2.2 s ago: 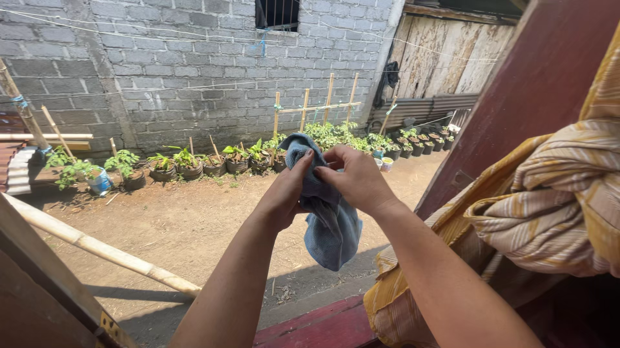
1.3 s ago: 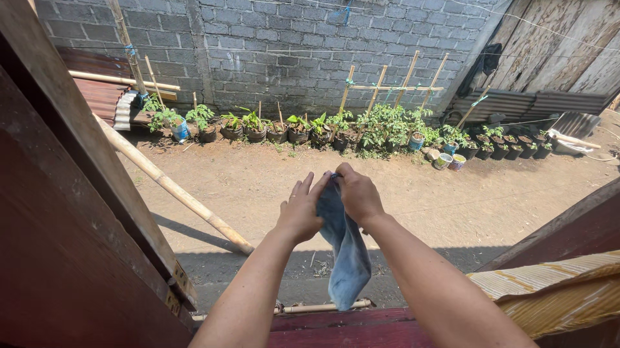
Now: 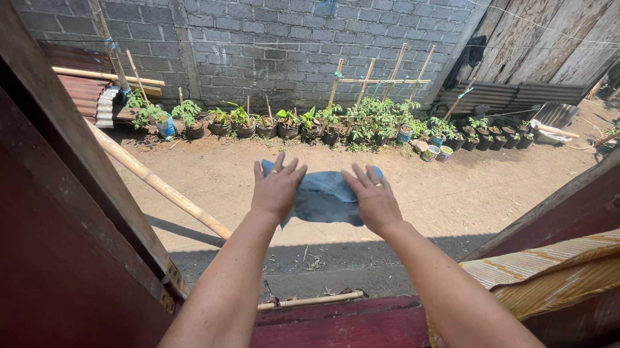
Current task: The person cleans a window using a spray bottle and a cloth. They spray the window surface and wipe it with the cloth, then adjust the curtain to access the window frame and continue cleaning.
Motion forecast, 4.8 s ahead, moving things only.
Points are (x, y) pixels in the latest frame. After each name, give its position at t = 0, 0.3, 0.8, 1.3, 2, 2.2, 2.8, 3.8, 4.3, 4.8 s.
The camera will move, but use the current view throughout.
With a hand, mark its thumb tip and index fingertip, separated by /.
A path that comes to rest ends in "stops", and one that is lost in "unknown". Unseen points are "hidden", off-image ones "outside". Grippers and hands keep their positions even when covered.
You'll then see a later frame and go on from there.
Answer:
blue cloth: (325, 196) (320, 269) (327, 247) (334, 145) (349, 207) (329, 201) (330, 158) (335, 261) (402, 291) (413, 305)
knotted yellow striped curtain: (547, 274) (547, 274) (547, 274) (547, 274) (547, 274) (547, 274) (547, 274) (547, 274) outside outside
left hand: (286, 186)/(303, 173) (276, 240)/(281, 240) (284, 239)/(281, 238) (285, 160)/(307, 132) (311, 137)/(330, 146) (293, 116)/(327, 125) (291, 153)/(276, 119) (369, 243)/(368, 216) (464, 267)/(467, 245) (482, 277)/(481, 260)
right hand: (365, 191)/(345, 171) (370, 244)/(360, 252) (377, 247)/(370, 254) (389, 161)/(370, 130) (396, 157)/(360, 167) (381, 195)/(343, 213) (382, 161)/(390, 145) (373, 229)/(376, 209) (437, 295)/(463, 233) (442, 334)/(471, 267)

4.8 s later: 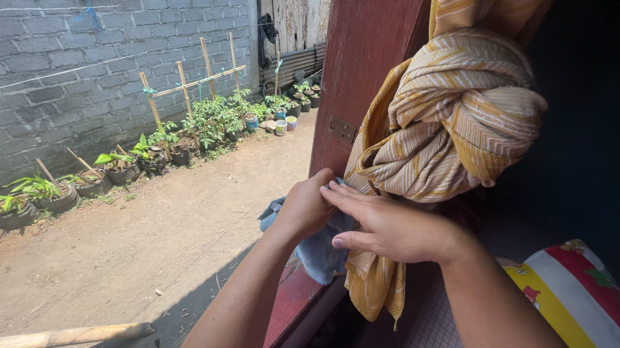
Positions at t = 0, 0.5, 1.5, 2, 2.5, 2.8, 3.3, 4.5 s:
blue cloth: (318, 246) (252, 308) outside outside outside outside (270, 282) (274, 175)
white spray bottle: hidden hidden outside outside (268, 300) (266, 258) (363, 172) (326, 194)
knotted yellow striped curtain: (455, 121) (361, 214) outside stops
left hand: (338, 195)/(331, 185) (290, 245)/(283, 223) outside outside/(139, 347) outside (157, 342)/(144, 322) (268, 217)/(264, 207) (278, 187)/(265, 175)
right hand: (337, 245)/(325, 193) outside/(302, 303) (232, 309)/(230, 265) (245, 300)/(238, 281) (236, 287)/(239, 270) (245, 235)/(252, 212) (352, 151)/(352, 135) (327, 193)/(274, 177)

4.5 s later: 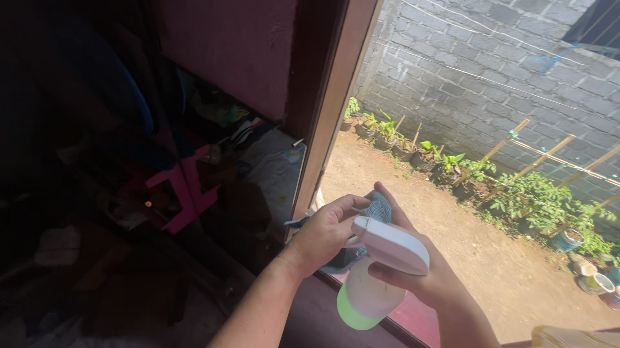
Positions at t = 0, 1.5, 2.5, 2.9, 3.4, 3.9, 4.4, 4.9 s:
blue cloth: (373, 211) (369, 275) (406, 277) (376, 273) (275, 329) outside hidden hidden
white spray bottle: (376, 276) (389, 293) (403, 313) (379, 299) (289, 342) outside outside hidden
left hand: (363, 219)/(376, 207) (408, 342)/(347, 226) (424, 347)/(418, 294) (397, 337)/(385, 280) outside/(292, 311) outside unknown
right hand: (374, 275)/(369, 210) (375, 292)/(377, 252) (391, 322)/(424, 271) (363, 317)/(391, 263) outside/(282, 293) outside unknown

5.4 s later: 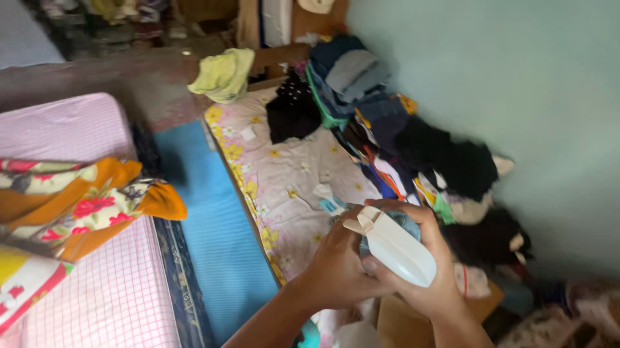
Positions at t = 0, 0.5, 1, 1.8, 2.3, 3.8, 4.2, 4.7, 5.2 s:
blue cloth: (399, 226) (377, 159) (366, 133) (324, 119) (332, 129) (314, 127) (313, 106) (278, 96) (289, 104)
white spray bottle: (393, 250) (376, 178) (360, 150) (336, 117) (344, 123) (330, 122) (302, 129) (265, 124) (257, 117)
left hand: (398, 276)/(387, 220) (385, 203)/(366, 151) (371, 174)/(356, 130) (338, 142)/(311, 104) (348, 145)/(323, 113) (339, 142)/(308, 123) (309, 148)/(284, 117) (275, 128)/(266, 107) (267, 123)/(266, 106)
right hand: (367, 259)/(388, 212) (356, 190)/(364, 145) (346, 158)/(355, 121) (323, 117)/(335, 92) (331, 126)/(343, 97) (317, 118)/(340, 91) (286, 125)/(307, 92) (255, 118)/(269, 73) (286, 77)/(277, 75)

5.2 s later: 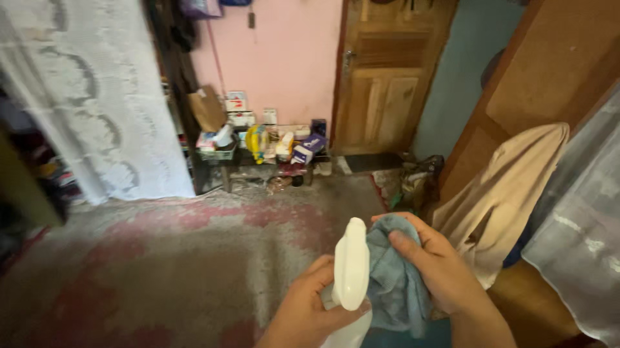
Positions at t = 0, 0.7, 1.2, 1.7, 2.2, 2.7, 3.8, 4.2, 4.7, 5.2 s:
blue cloth: (395, 271) (404, 213) (386, 158) (374, 109) (361, 89) (364, 82) (419, 76) (520, 114) outside outside
white spray bottle: (349, 290) (374, 228) (359, 155) (354, 120) (342, 90) (347, 98) (386, 87) (466, 130) (592, 192) outside
wooden panel door: (389, 77) (389, 77) (389, 77) (389, 77) (436, 60) (454, 73) (509, 40) outside outside outside
left hand: (366, 306)/(361, 271) (383, 251)/(387, 214) (369, 165)/(372, 145) (364, 121)/(363, 104) (354, 82)/(356, 76) (359, 92)/(362, 89) (399, 76)/(420, 74) (491, 119)/(513, 116) outside outside
right hand: (394, 234)/(376, 224) (389, 192)/(387, 185) (373, 120)/(364, 124) (378, 69)/(363, 78) (364, 75)/(358, 76) (356, 87)/(353, 89) (424, 98)/(417, 102) (501, 127)/(488, 129) (612, 190)/(584, 190) outside

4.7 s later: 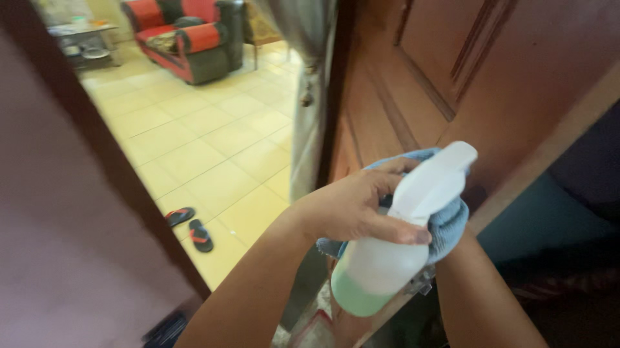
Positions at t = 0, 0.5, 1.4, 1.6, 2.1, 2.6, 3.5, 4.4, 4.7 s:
blue cloth: (446, 222) (500, 335) outside outside outside outside outside hidden hidden
white spray bottle: (397, 240) (434, 303) outside outside outside outside outside hidden outside
wooden panel door: (446, 106) (535, 183) outside outside hidden hidden hidden hidden hidden
left hand: (421, 242)/(432, 208) (446, 328)/(495, 327) outside outside outside outside outside unknown
right hand: (414, 177)/(399, 176) (547, 295)/(524, 282) outside outside outside outside unknown

